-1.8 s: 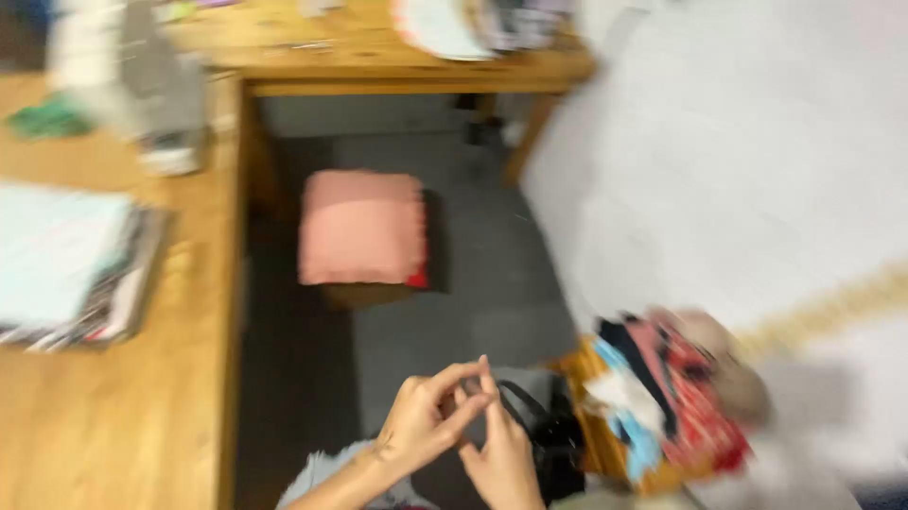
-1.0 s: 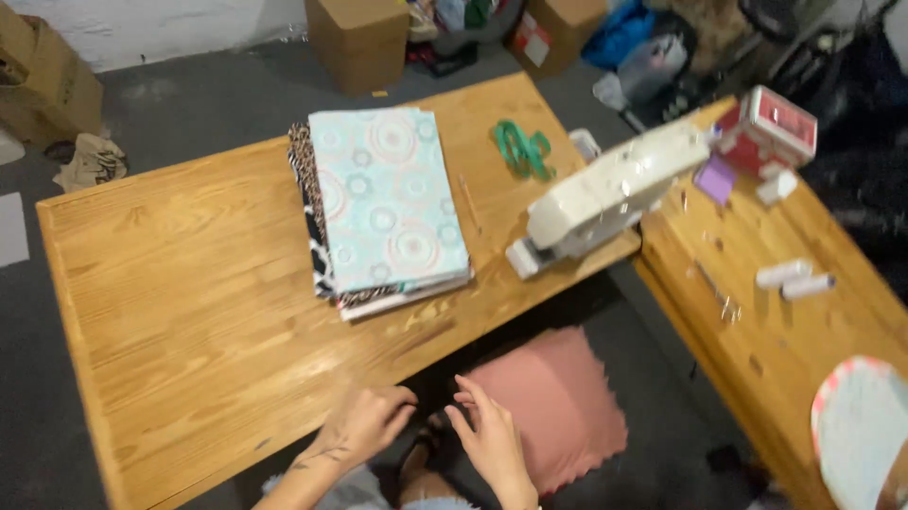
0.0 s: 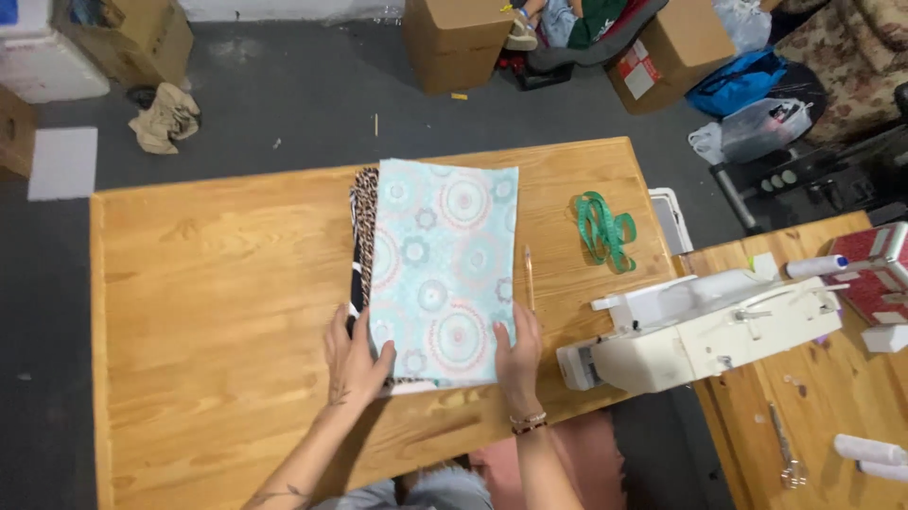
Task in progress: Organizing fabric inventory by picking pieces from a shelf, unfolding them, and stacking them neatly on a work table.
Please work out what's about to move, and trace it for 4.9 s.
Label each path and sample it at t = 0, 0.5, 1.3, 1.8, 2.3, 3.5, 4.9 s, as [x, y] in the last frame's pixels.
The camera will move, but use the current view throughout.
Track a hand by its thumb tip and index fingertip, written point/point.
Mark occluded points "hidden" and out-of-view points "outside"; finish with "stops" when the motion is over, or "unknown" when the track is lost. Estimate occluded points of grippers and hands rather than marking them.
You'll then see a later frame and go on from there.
mint fabric with circle pattern: [443, 272] [450, 272] [375, 297] [429, 322] [438, 346] [245, 326] [135, 406]
leopard print fabric: [366, 227] [517, 319] [517, 319] [517, 319] [517, 319] [517, 319] [328, 338]
cow print fabric: [356, 276] [373, 350] [373, 350] [373, 350] [373, 350] [373, 350] [232, 372]
clear pen: [529, 276] [529, 276] [529, 276] [529, 276] [529, 276] [529, 276] [556, 275]
left hand: [392, 345]/[368, 309] [416, 336]/[398, 302] [346, 386]/[321, 374] [344, 452]/[383, 383] [451, 478]/[418, 390] [242, 412]/[219, 391] [248, 396]/[228, 379]
right hand: [499, 323]/[512, 301] [536, 306]/[528, 268] [509, 363]/[534, 331] [497, 396]/[487, 363] [539, 354]/[509, 349] [498, 361]/[511, 339] [547, 306]/[555, 292]

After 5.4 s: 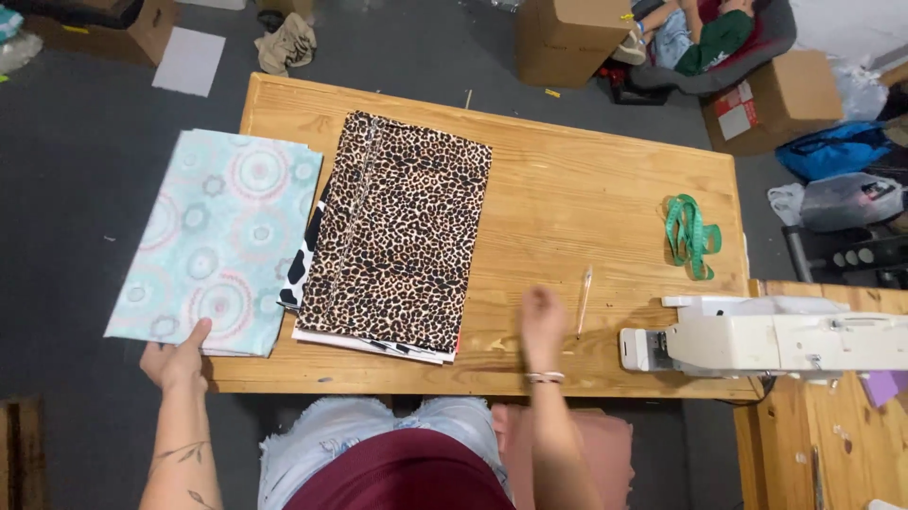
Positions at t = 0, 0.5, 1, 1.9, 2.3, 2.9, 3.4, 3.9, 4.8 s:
mint fabric with circle pattern: [220, 241] [233, 229] [208, 241] [210, 251] [238, 266] stops
leopard print fabric: [397, 234] [395, 224] [548, 163] [557, 191] stops
cow print fabric: [299, 266] [299, 266] [299, 266] [375, 246] [391, 257] [395, 256] [400, 260] [378, 282] [611, 158]
left hand: [208, 319]/[169, 324] [231, 309]/[200, 304] [208, 320]/[172, 309] [211, 337]/[188, 333] [281, 328]/[265, 350] [321, 175]/[348, 179] [337, 332]/[328, 314] [307, 227]/[310, 207] [380, 294]/[346, 256]
right hand: [527, 294]/[530, 288] [434, 245]/[467, 251] [551, 214]/[574, 206] [438, 276]/[454, 253] [447, 290]/[475, 270] [515, 284]/[490, 288] [455, 290]/[470, 264] [439, 331]/[500, 269] [599, 213]/[605, 211]

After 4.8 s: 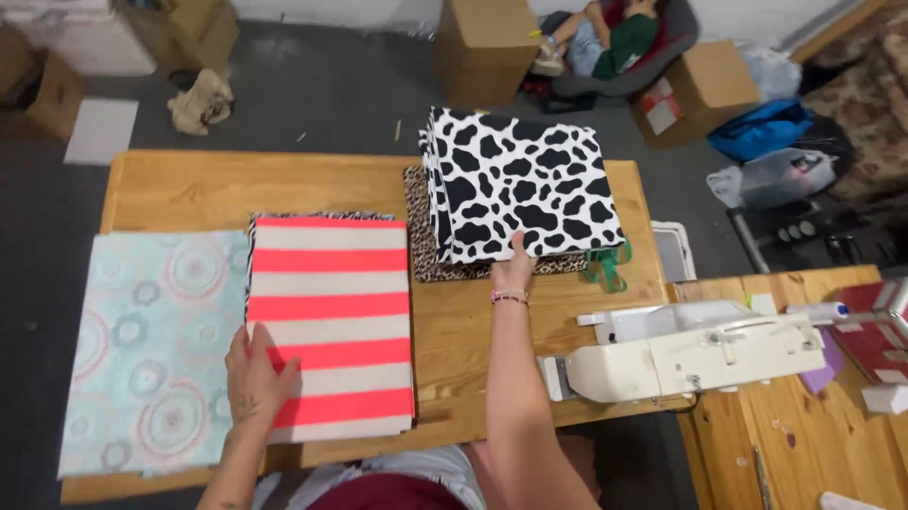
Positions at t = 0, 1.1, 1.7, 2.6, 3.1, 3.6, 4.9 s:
cow print fabric: [521, 187] [505, 206] stops
coral and white striped fabric: [333, 323] [273, 398] [275, 389] [175, 371] [131, 400] [118, 409] [90, 439]
left hand: [298, 363]/[259, 329] [277, 390]/[248, 345] [303, 393]/[310, 393] [66, 454]/[88, 419] [111, 436]/outside [198, 446]/[193, 435] outside
right hand: [519, 241]/[527, 237] [399, 355]/[407, 331] [398, 350]/[400, 334] [410, 365]/[425, 351] [398, 372]/[414, 350] [382, 348]/[368, 350] [197, 411]/[219, 378]

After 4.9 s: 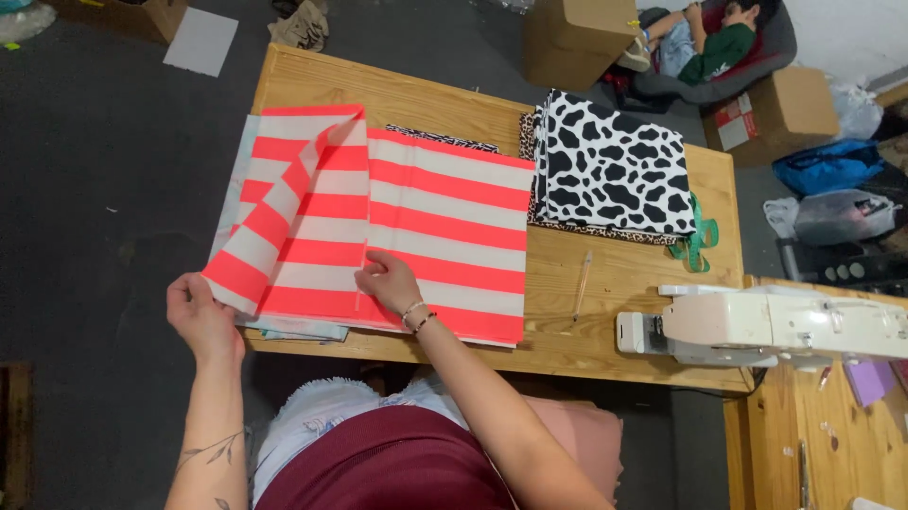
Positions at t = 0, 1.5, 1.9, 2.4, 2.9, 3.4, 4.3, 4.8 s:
mint fabric with circle pattern: [231, 213] [231, 213] [231, 213] [231, 213] [231, 213] [231, 213] [293, 278] [278, 263]
coral and white striped fabric: [369, 229] [363, 226] [367, 218] [372, 219] [500, 202] [485, 238] [305, 93] [342, 57]
left hand: [196, 270]/[200, 279] [259, 273]/[251, 270] [235, 252]/[241, 244] [261, 274]/[223, 270] [435, 290]/[434, 276] [416, 277]/[395, 270] [237, 269]/[188, 264] [219, 267]/[193, 251]
right hand: [357, 272]/[367, 254] [319, 244]/[332, 246] [348, 256]/[352, 255] [420, 268]/[420, 263] [517, 242]/[497, 217] [513, 267]/[535, 266] [364, 160]/[396, 130] [417, 221]/[421, 204]

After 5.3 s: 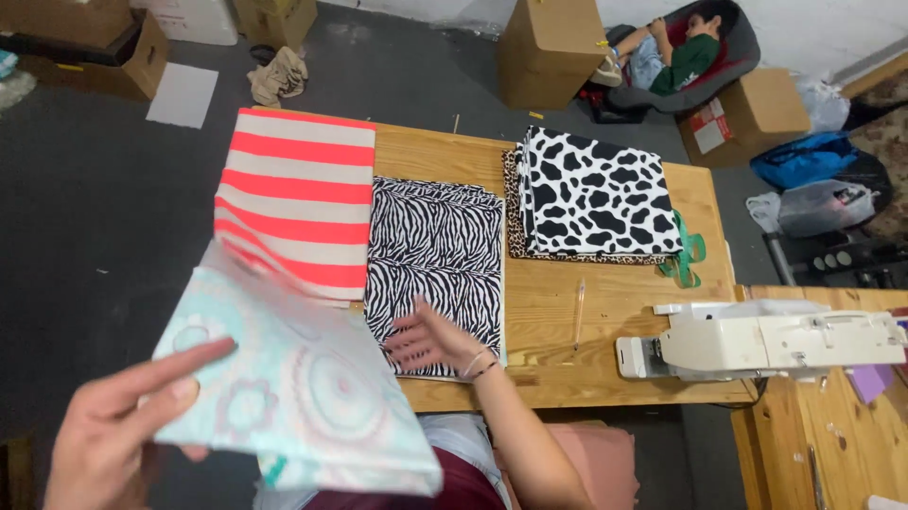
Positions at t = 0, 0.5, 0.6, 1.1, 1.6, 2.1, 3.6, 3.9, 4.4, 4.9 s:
mint fabric with circle pattern: [291, 375] [328, 265] [328, 268] [279, 298] [264, 303] stops
zebra print fabric: [434, 272] [434, 272] [434, 272] [461, 273] [457, 292] [457, 289] [438, 297] [432, 298] [431, 301] [446, 302]
left hand: [200, 386]/[220, 343] [227, 342]/[235, 325] [233, 334]/[240, 316] [208, 376]/[212, 359] [369, 308]/[369, 297] [379, 288]/[373, 257] [345, 317]/[347, 304] [341, 314]/[341, 301] [336, 312]/[336, 298] [376, 310]/[369, 290]
right hand: [416, 296]/[388, 328] [433, 272]/[440, 247] [461, 275]/[473, 258] [478, 317]/[501, 308] [492, 326]/[486, 311] [476, 337]/[496, 317] [470, 288]/[470, 276] [468, 290]/[476, 289] [472, 293]/[475, 289] [451, 300]/[450, 295]

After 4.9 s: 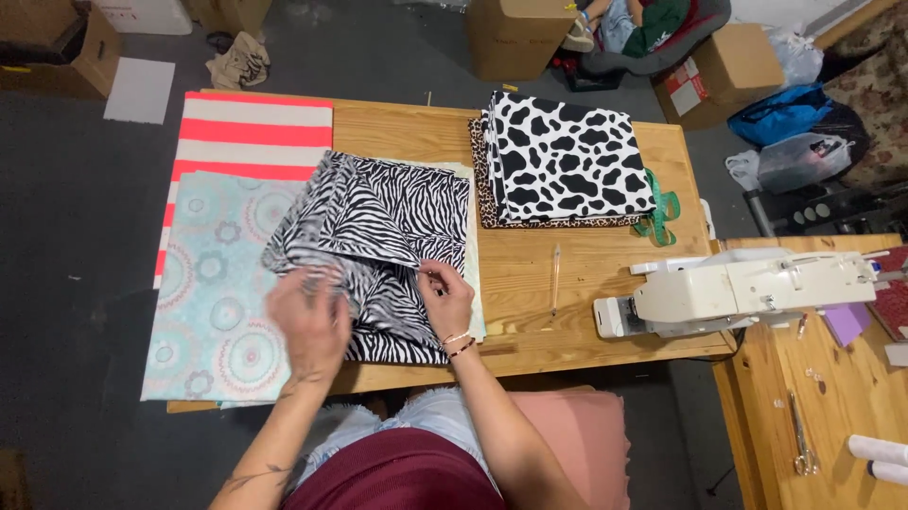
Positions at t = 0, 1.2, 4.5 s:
zebra print fabric: [376, 258] [373, 269] outside
left hand: [341, 288]/[331, 267] [401, 285]/[407, 293] unknown
right hand: [421, 273]/[419, 268] [440, 266]/[432, 266] outside

